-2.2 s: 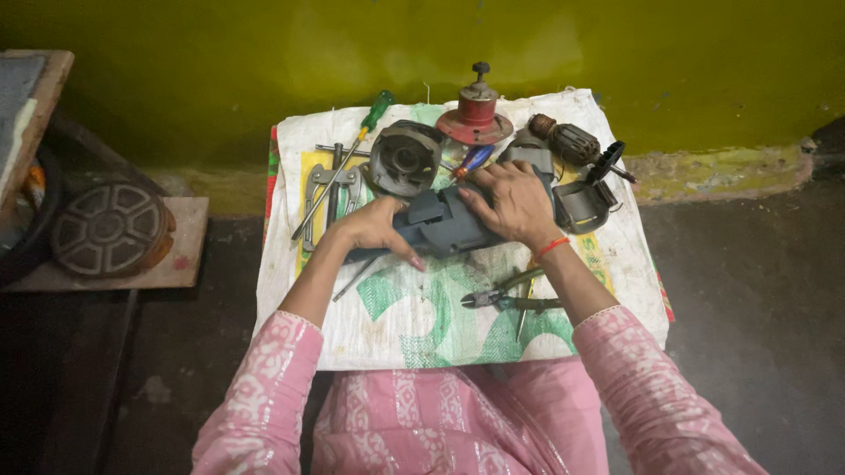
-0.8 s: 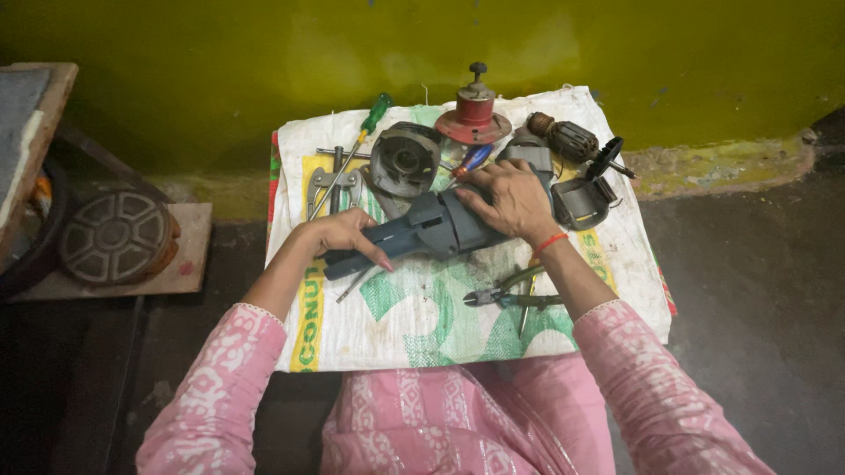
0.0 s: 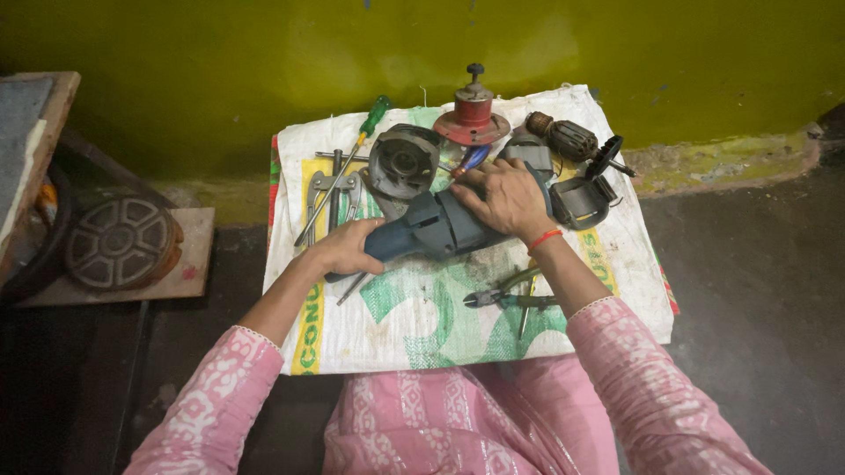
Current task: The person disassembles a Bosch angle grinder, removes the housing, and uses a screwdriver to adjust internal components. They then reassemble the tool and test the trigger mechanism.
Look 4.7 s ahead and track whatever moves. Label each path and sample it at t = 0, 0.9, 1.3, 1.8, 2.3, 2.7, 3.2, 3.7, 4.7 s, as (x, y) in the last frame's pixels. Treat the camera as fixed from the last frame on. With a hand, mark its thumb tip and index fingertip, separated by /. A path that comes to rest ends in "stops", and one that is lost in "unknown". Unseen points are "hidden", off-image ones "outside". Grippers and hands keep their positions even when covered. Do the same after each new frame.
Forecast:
left hand: (378, 271)/(383, 224) (382, 274)/(386, 262) (384, 280)/(386, 262) (388, 277)/(387, 262) (390, 279)/(387, 258) (399, 292)/(376, 235) (404, 285)/(364, 246) (408, 280)/(353, 243) (403, 270)/(363, 244)
right hand: (457, 192)/(461, 180) (458, 202)/(465, 184) (459, 203)/(466, 186) (459, 202)/(466, 188) (460, 200)/(465, 186) (457, 192)/(461, 181) (457, 190)/(461, 181) (455, 190)/(461, 181) (457, 275)/(424, 188)

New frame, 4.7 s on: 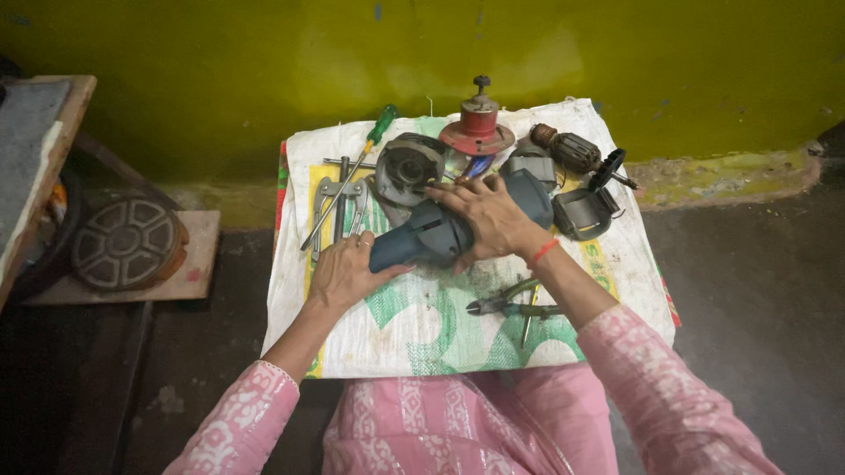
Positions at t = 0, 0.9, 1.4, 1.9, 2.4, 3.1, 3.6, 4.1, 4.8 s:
blue Bosch angle grinder body: (440, 232) (438, 231) (441, 234) (442, 236) (441, 231) (445, 235) (446, 250) stops
left hand: (408, 274)/(369, 247) (414, 267)/(365, 250) (413, 274)/(373, 249) (431, 270)/(408, 222) (416, 265)/(392, 225) (395, 289)/(360, 258) (388, 300)/(389, 260) (389, 284)/(401, 253) (464, 297)/(447, 195)
right hand: (461, 280)/(429, 192) (457, 272)/(429, 198) (457, 276)/(426, 198) (451, 277)/(425, 201) (424, 269)/(417, 204) (430, 281)/(414, 205) (447, 287)/(422, 225) (471, 280)/(501, 202) (482, 284)/(487, 200)

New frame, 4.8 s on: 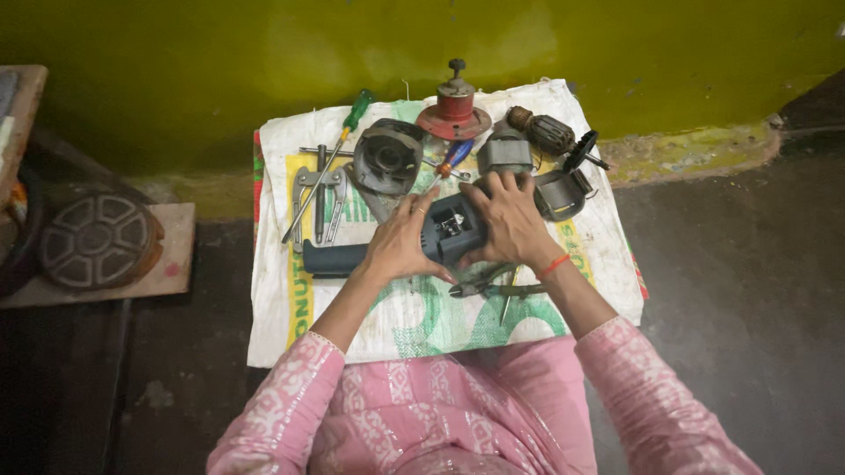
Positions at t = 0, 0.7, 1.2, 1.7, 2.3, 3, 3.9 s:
left hand: (450, 284)/(429, 184) (455, 275)/(419, 205) (443, 273)/(419, 200) (450, 267)/(416, 197) (446, 265)/(419, 202) stops
right hand: (466, 271)/(468, 187) (465, 267)/(465, 185) (469, 258)/(482, 194) (555, 255)/(556, 251) (460, 216)/(454, 210) (449, 214)/(447, 207) (448, 219)/(444, 212)

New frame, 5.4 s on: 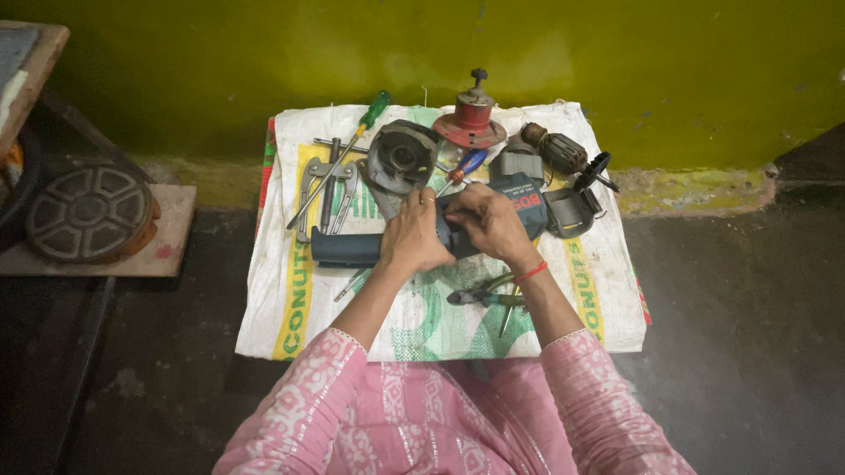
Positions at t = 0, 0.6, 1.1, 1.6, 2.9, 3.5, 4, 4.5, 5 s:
yellow-handled screwdriver: (514, 289) (514, 289) (514, 289) (514, 289) (526, 267) (580, 172) (496, 151) stops
right hand: (456, 221)/(453, 213) (448, 220)/(458, 212) (448, 218)/(452, 208) (450, 218)/(456, 211) (526, 249)/(541, 262) (567, 171)/(623, 137) (488, 166)/(542, 81) (491, 162)/(543, 81) (487, 163)/(535, 83)

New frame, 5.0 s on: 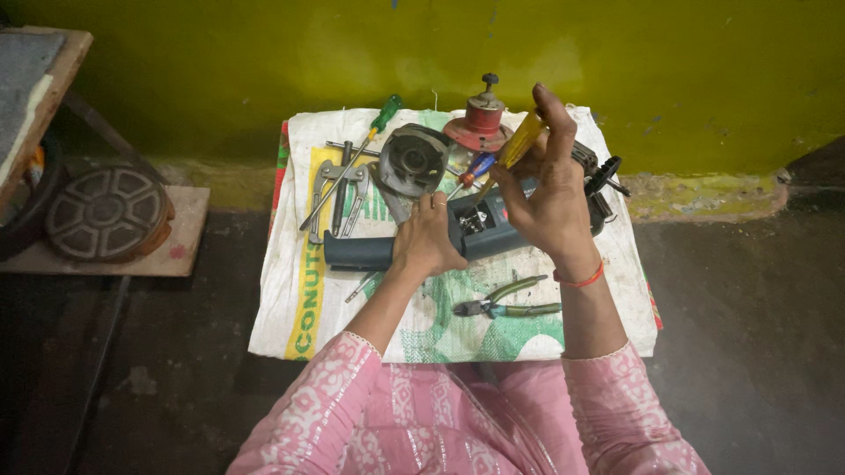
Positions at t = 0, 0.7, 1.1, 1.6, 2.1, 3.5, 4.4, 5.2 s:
yellow-handled screwdriver: (510, 156) (495, 158) (482, 161) (478, 169) (483, 167) (487, 168) (477, 166) (494, 172)
right hand: (499, 168)/(549, 90) (503, 127)/(512, 100) (482, 137)/(478, 110) (468, 130)/(480, 116) (474, 127)/(480, 113) (489, 121)/(501, 108) (470, 151)/(473, 123) (486, 130)/(493, 154)

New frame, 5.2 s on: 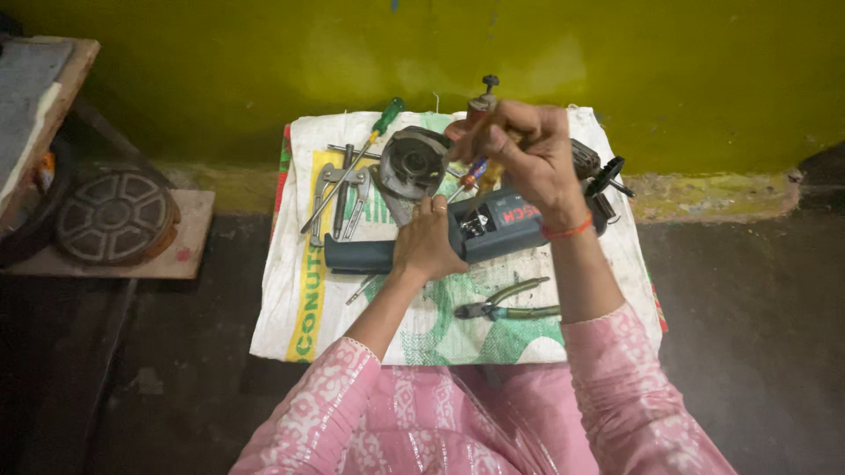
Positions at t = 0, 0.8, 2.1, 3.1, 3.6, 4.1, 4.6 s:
yellow-handled screwdriver: (491, 173) (471, 179) (497, 160) (481, 166) (483, 159) (477, 160) (488, 166)
left hand: (463, 268)/(441, 206) (462, 264)/(440, 203) (473, 212)/(469, 213) (474, 211)/(476, 208) (474, 210)/(476, 212) stops
right hand: (483, 131)/(491, 155) (469, 121)/(461, 141) (482, 127)/(471, 157) (516, 68)/(495, 113) (500, 76)/(494, 116) (490, 63)/(493, 120) (531, 60)/(510, 108)

